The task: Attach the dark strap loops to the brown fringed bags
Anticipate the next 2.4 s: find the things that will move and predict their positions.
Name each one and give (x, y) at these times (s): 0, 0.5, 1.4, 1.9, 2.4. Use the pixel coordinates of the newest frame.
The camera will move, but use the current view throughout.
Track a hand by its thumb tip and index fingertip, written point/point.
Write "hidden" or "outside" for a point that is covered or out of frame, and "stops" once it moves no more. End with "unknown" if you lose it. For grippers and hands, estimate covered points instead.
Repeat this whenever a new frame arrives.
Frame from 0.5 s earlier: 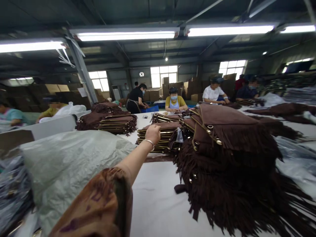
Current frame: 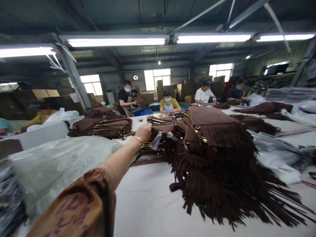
brown fringed bag: (165, 132) outside outside (120, 188) (140, 213)
left hand: (150, 130)/(151, 128) outside outside (119, 181)/(122, 182) (132, 198)/(127, 195)

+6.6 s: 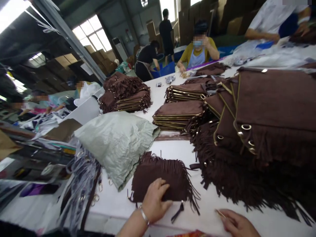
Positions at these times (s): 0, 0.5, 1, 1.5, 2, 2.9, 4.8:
brown fringed bag: (160, 180) (155, 180) (152, 205) outside outside outside (190, 179)
dark strap loop with gold clasp: (221, 215) (223, 219) outside outside outside outside hidden
left hand: (168, 206)/(168, 188) (186, 204)/(184, 188) (175, 226)/(178, 215) outside outside outside (181, 155)/(180, 149)
right hand: (218, 219)/(215, 217) (222, 221)/(218, 219) outside outside outside outside unknown

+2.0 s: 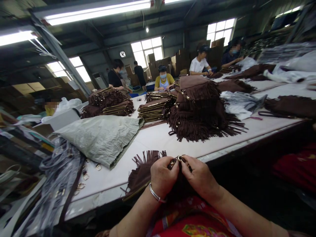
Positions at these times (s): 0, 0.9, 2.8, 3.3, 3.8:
brown fringed bag: (156, 179) (159, 184) (169, 140) stops
brown fringed bag: hidden hidden (152, 101) (156, 101) (141, 115)
dark strap loop with gold clasp: (182, 161) (188, 169) hidden hidden hidden
left hand: (176, 162)/(176, 163) (170, 172)/(170, 170) (160, 124)/(159, 122) (158, 104)/(157, 103) (136, 109)/(136, 113)
right hand: (184, 162)/(180, 161) (188, 172)/(182, 171) unknown

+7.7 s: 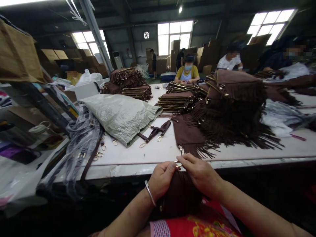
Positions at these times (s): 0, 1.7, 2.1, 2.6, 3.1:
brown fringed bag: (179, 194) (201, 189) (195, 139) (190, 131) (190, 131)
dark strap loop with gold clasp: (180, 165) (217, 170) (207, 115) hidden hidden
left hand: (176, 163)/(179, 172) (190, 193)/(192, 191) (187, 122)/(185, 125) (165, 131)/(165, 125) (162, 123)/(160, 123)
right hand: (188, 167)/(176, 158) (217, 171)/(210, 167) (237, 149)/(231, 146) unknown

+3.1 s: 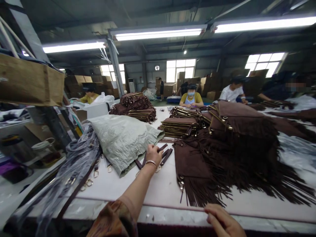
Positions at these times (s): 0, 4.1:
dark strap loop with gold clasp: (161, 148) outside
left hand: (162, 152)/(160, 151) outside
right hand: (208, 214)/(204, 211) outside

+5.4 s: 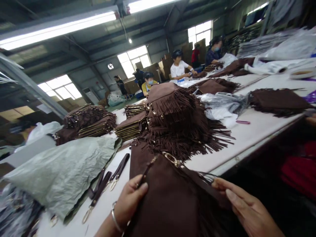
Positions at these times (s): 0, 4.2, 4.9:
brown fringed bag: (170, 201) (145, 162) (145, 162)
brown fringed bag: hidden (184, 212) outside
dark strap loop with gold clasp: hidden (184, 191) (172, 213)
left hand: (150, 187)/(153, 183) (180, 190)/(181, 187) (165, 207)/(165, 204)
right hand: (227, 195)/(216, 184) (182, 194)/(179, 189) (173, 220)/(167, 204)

